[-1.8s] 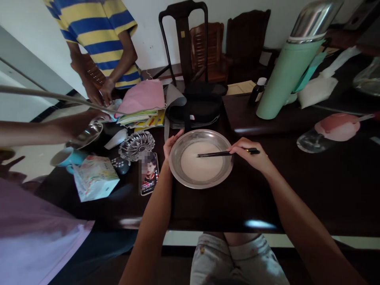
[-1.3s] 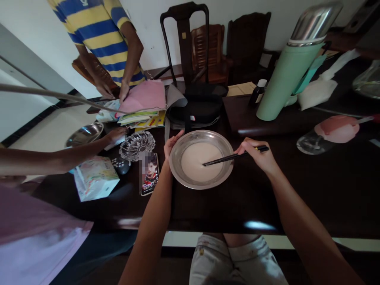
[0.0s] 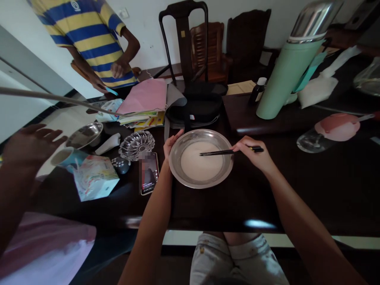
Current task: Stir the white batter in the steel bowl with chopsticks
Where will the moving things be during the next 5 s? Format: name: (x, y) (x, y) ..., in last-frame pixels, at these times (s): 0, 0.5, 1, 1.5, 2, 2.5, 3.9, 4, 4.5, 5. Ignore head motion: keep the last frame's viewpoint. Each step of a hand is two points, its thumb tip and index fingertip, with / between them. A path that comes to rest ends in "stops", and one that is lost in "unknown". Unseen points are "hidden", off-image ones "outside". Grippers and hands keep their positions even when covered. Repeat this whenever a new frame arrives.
pair of black chopsticks: (231, 152) (232, 157) (225, 155) (235, 155) (225, 158) (230, 153) (223, 157) (228, 153) (232, 155) (225, 159)
right hand: (236, 145)/(233, 153) (235, 145)/(233, 155) (232, 149)/(230, 155) (237, 144)/(234, 155) (232, 149)/(229, 157) (235, 146)/(232, 154) (229, 152)/(227, 157) (233, 148)/(230, 155) (235, 145)/(232, 156) (230, 151)/(228, 158)

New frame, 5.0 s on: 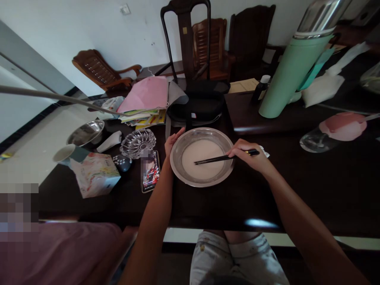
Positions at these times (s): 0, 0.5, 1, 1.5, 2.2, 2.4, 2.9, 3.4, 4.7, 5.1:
pair of black chopsticks: (227, 158) (229, 152) (236, 154) (227, 157) (232, 157) (231, 152) (237, 153) (229, 158) (235, 152) (235, 152)
right hand: (233, 149)/(230, 156) (233, 147)/(231, 154) (238, 144)/(234, 153) (233, 148)/(231, 156) (236, 146)/(233, 155) (236, 146)/(233, 153) (239, 143)/(236, 153) (235, 148)/(233, 156) (238, 144)/(234, 153) (238, 144)/(234, 153)

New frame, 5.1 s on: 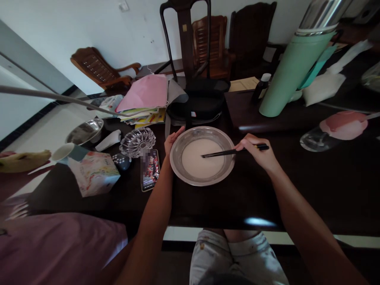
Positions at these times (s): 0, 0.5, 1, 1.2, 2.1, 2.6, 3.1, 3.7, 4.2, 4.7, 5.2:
pair of black chopsticks: (235, 151) (230, 155) (228, 151) (235, 154) (227, 153) (237, 152) (229, 156) (237, 152) (228, 155) (232, 151) (236, 154)

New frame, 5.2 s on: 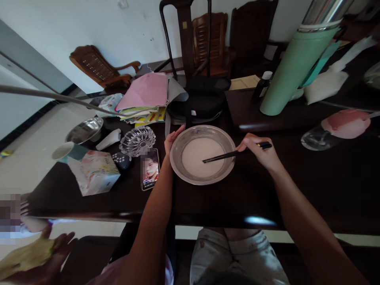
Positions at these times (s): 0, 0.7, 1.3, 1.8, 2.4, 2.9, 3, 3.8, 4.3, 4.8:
pair of black chopsticks: (237, 153) (238, 152) (229, 151) (238, 151) (229, 151) (238, 152) (230, 155) (229, 151) (239, 149) (233, 154)

